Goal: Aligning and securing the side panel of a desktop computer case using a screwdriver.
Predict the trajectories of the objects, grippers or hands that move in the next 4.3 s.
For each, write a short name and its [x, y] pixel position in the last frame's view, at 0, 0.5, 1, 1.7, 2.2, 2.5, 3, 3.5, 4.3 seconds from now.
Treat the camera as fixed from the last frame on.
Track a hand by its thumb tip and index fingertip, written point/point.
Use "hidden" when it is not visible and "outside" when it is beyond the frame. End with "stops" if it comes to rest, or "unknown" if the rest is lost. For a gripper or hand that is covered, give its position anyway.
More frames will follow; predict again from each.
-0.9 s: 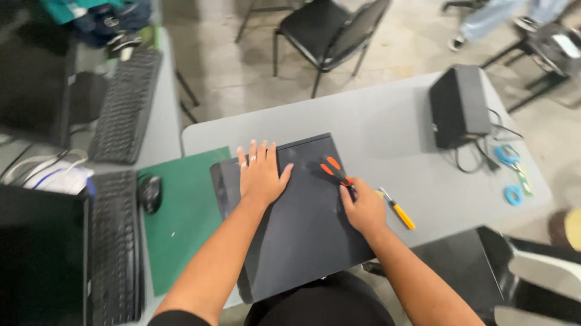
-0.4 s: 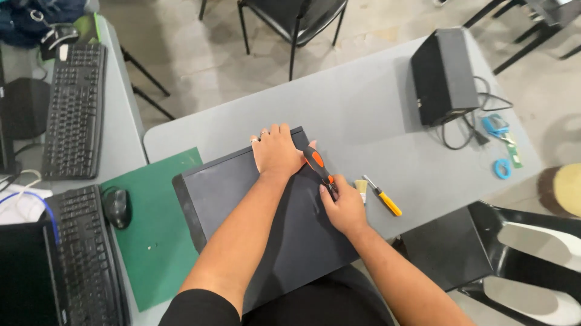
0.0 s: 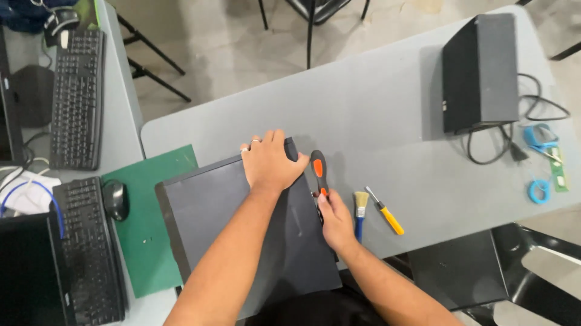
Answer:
black and orange screwdriver: [320, 178] [314, 163] [313, 160] [329, 153] [340, 152] [322, 160] [311, 174] [322, 164] [329, 162]
left hand: [299, 157]/[282, 150] [299, 149]/[284, 149] [300, 158]/[282, 149] [299, 160]/[283, 150] [286, 152]/[280, 149] [285, 152]/[279, 151] [285, 151]/[280, 150] [287, 151]/[280, 149] [301, 155]/[287, 149]
right hand: [322, 194]/[316, 195] [324, 176]/[315, 187] [324, 171]/[321, 186] [327, 170]/[332, 162] [334, 169]/[330, 185] [320, 181]/[322, 193] [312, 192]/[313, 205] [325, 184]/[329, 198] [327, 186]/[325, 202]

